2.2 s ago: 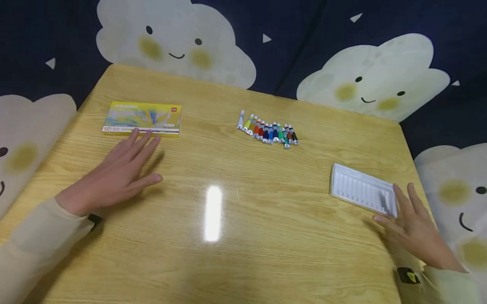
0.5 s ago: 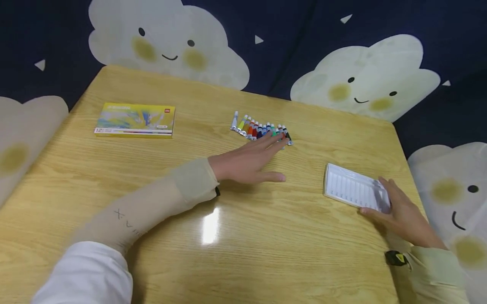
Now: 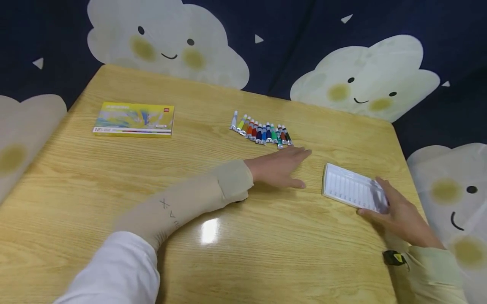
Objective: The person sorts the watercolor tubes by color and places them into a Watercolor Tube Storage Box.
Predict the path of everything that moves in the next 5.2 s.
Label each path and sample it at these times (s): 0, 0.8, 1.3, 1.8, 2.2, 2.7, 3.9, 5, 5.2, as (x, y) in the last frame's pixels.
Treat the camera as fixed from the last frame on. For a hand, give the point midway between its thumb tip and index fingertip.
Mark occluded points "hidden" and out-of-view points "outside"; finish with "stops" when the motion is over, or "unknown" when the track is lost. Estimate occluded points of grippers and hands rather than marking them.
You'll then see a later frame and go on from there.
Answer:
white slotted plastic tray: (356, 190) (352, 190) (351, 192) (341, 194) (329, 193) (309, 193) (258, 185) (245, 180) (244, 180)
left hand: (310, 167) (331, 180) (327, 194) (315, 196) (303, 196) (284, 194) (237, 183) (224, 178) (224, 178)
right hand: (369, 193) (368, 196) (365, 200) (353, 201) (344, 199) (324, 198) (277, 190) (265, 186) (265, 186)

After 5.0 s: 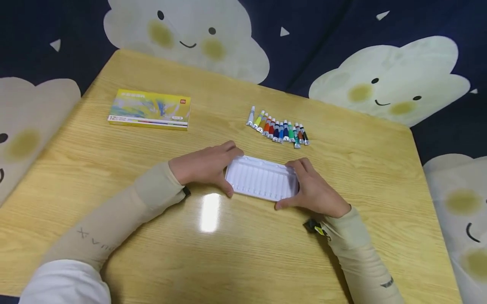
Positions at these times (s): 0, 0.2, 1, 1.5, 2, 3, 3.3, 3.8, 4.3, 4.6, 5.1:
right hand: (282, 187) (281, 186) (286, 176) (280, 144) (266, 116) (253, 112) (252, 113) (249, 115) (247, 116) (250, 108) (253, 115)

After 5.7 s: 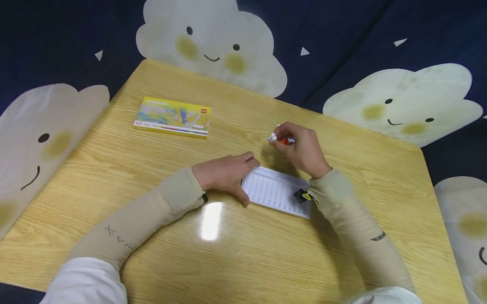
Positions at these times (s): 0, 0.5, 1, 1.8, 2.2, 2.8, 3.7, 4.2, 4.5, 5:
white watercolor tube: (274, 138) (272, 158) (260, 179) (247, 181) stops
right hand: (275, 140) (270, 161) (262, 181) (253, 193) (252, 194) (252, 192) (261, 179) (265, 175) (268, 170) (271, 164)

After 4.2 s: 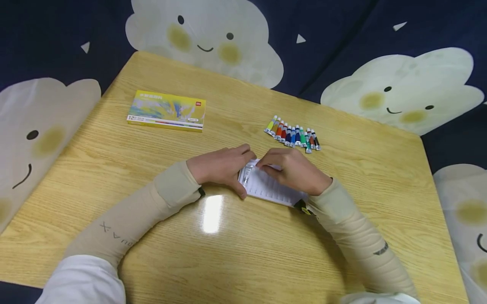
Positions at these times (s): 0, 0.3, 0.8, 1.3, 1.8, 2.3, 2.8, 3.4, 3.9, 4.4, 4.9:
right hand: (261, 169) (265, 163) (267, 157) (272, 148) (280, 143) (285, 127) (276, 119) (273, 127) (270, 128) (274, 126) (274, 127)

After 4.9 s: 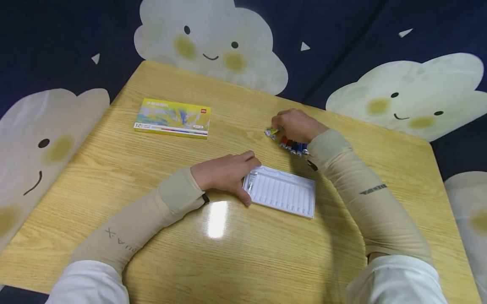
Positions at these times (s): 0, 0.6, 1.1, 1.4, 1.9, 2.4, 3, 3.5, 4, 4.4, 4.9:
lemon yellow watercolor tube: (273, 131) (272, 128) (276, 127) (273, 132) (275, 138) (275, 148) (272, 151) (273, 160) (268, 171) (262, 178) (259, 182)
right hand: (279, 133) (273, 132) (275, 131) (275, 134) (277, 140) (275, 150) (271, 149) (270, 156) (266, 166) (261, 171) (260, 178)

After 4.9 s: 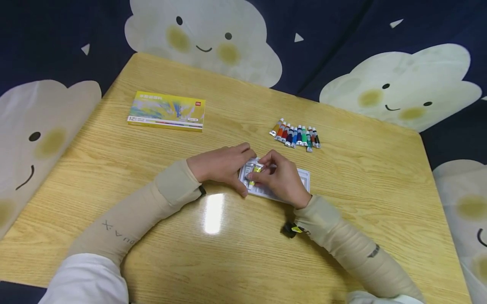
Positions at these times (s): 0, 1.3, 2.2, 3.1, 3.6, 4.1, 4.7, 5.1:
right hand: (256, 170) (252, 175) (255, 172) (249, 174) (252, 168) (261, 163) (276, 145) (279, 141)

